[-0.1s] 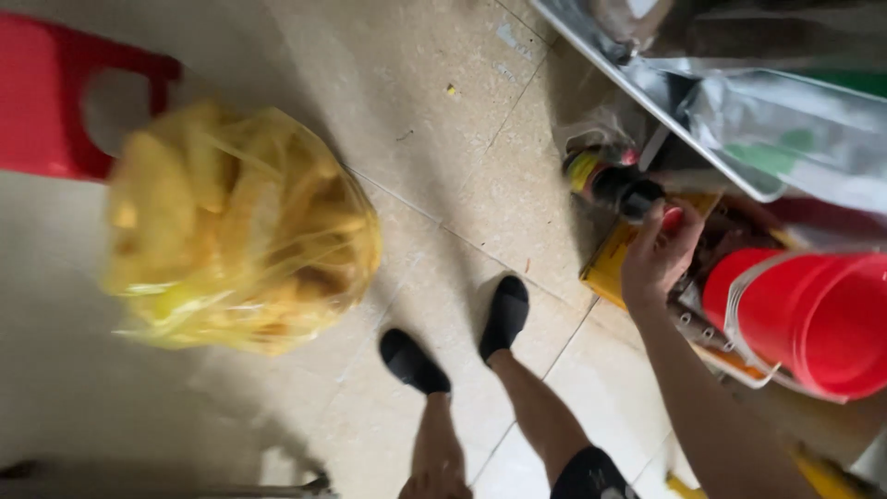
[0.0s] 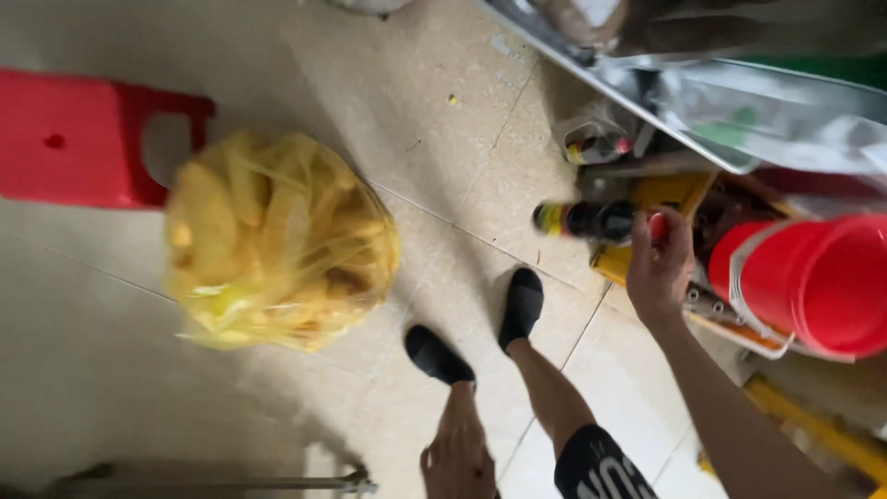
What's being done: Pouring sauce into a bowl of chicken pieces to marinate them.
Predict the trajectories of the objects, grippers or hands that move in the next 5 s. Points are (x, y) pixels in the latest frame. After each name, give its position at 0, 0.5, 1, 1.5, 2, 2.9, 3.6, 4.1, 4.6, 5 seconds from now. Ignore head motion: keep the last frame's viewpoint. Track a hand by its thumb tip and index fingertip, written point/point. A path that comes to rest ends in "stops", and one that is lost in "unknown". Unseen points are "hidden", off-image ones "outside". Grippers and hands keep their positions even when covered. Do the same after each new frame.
dark sauce bottle with red cap: (593, 222) outside hidden hidden outside outside outside outside outside outside
left hand: (487, 454)/(465, 423) outside outside outside outside outside outside outside outside outside
right hand: (653, 221)/(668, 214) outside unknown

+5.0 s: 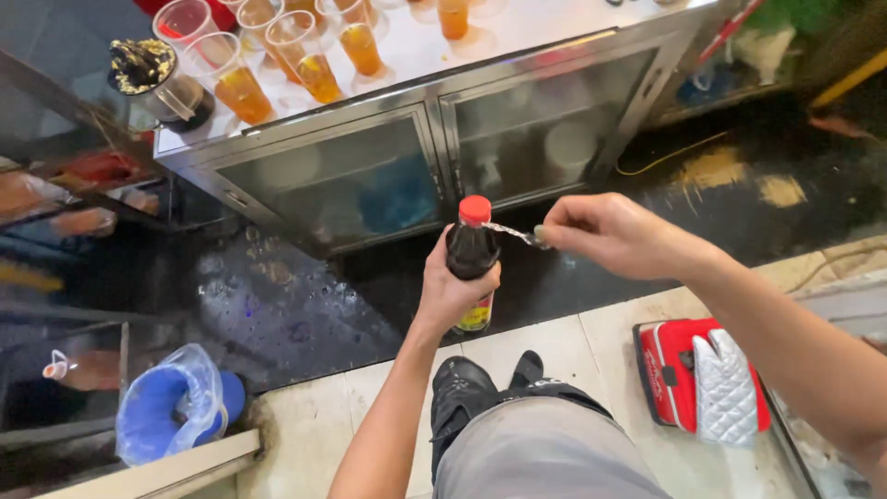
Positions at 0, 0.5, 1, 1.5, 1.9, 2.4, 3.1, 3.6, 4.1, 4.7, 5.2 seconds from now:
dark sauce bottle with red cap: (473, 263) (488, 137) (445, 74) (472, 67) (482, 41) outside outside outside outside (540, 48) (492, 45)
left hand: (503, 280)/(490, 241) (508, 148)/(491, 101) (473, 69)/(453, 53) (489, 48)/(489, 46) (483, 14)/(499, 22) outside (597, 32)/(612, 20) (581, 54)/(582, 51) (549, 51)/(560, 39) (542, 64)/(547, 27) (508, 63)/(508, 31)
right hand: (543, 245)/(550, 251) outside/(523, 13) (533, 20)/(538, 25) (543, 14)/outside (525, 14)/(512, 9) (519, 76)/(535, 23) (595, 32)/outside (604, 51)/(599, 14) (606, 46)/(604, 7) (542, 49)/(539, 24) outside/(499, 1)

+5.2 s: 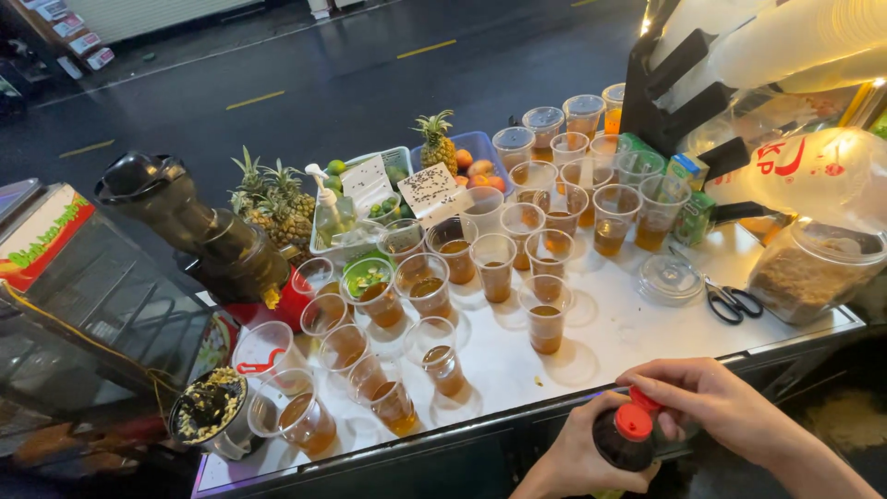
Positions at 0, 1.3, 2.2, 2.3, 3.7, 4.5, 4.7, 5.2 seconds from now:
dark sauce bottle with red cap: (624, 444) (596, 433) (602, 419) (610, 420) (588, 436) outside outside hidden
left hand: (653, 476)/(639, 418) (630, 459)/(619, 404) (637, 449)/(620, 395) (642, 451)/(623, 395) (622, 454)/(594, 405) outside outside unknown
right hand: (640, 382)/(622, 382) (637, 405)/(611, 372) (632, 404)/(628, 375) (624, 416)/(624, 388) (650, 355)/(650, 370) outside outside unknown

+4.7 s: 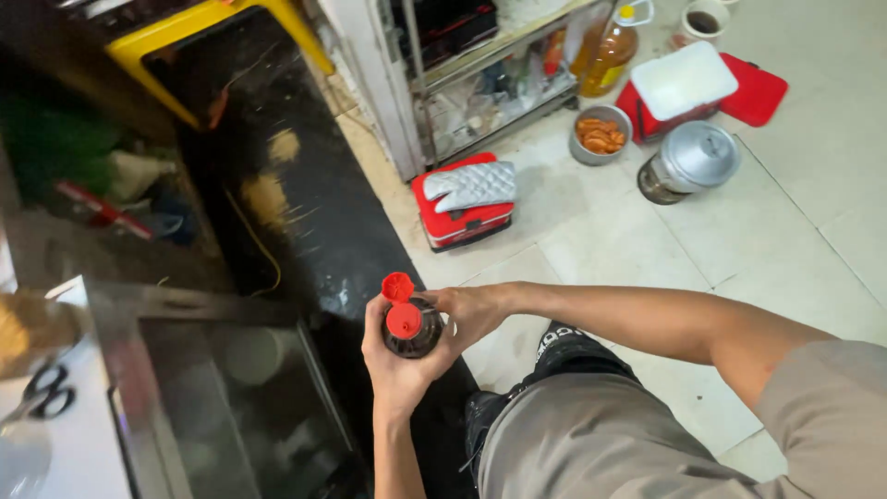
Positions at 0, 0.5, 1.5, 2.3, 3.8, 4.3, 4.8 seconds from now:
dark sauce bottle with red cap: (412, 328) (648, 151) (650, 168) (609, 164) (597, 178) (584, 171) (571, 167)
metal bowl of chicken pieces: (600, 136) (600, 136) (600, 136) (570, 190) stops
left hand: (450, 331)/(403, 295) (670, 132)/(628, 87) (589, 147)/(571, 154) (590, 210)/(570, 217) (582, 184)/(595, 180) (553, 195)/(565, 195) (522, 209)/(527, 207)
right hand: (440, 363)/(398, 324) (638, 180)/(626, 160) (634, 182)/(637, 169) (610, 185)/(607, 170) (600, 184)/(601, 158) (576, 177)/(578, 170) (564, 175)/(566, 168)

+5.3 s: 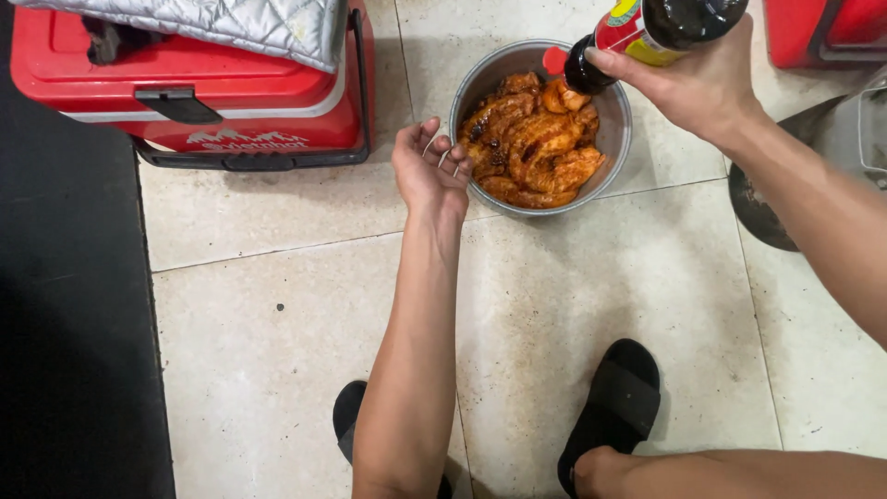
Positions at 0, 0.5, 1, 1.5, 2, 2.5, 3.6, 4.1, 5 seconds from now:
dark sauce bottle with red cap: (649, 30) (663, 50) (666, 52) (669, 51) (673, 47) (671, 46) (580, 35) (576, 37) (590, 30)
left hand: (416, 126)/(433, 124) (428, 112)/(448, 113) (431, 107)/(450, 104) (433, 106)/(451, 102) (432, 104)/(452, 101) (431, 104)/(451, 101) (434, 104)/(453, 101) (436, 102)/(457, 100) (429, 100)/(450, 97)
right hand: (604, 66)/(626, 33) (621, 89)/(653, 48) (622, 81)/(649, 49) (622, 82)/(647, 58) (627, 75)/(649, 50) (623, 71)/(646, 50) (566, 66)/(590, 34) (566, 57)/(572, 41) (580, 48)/(591, 27)

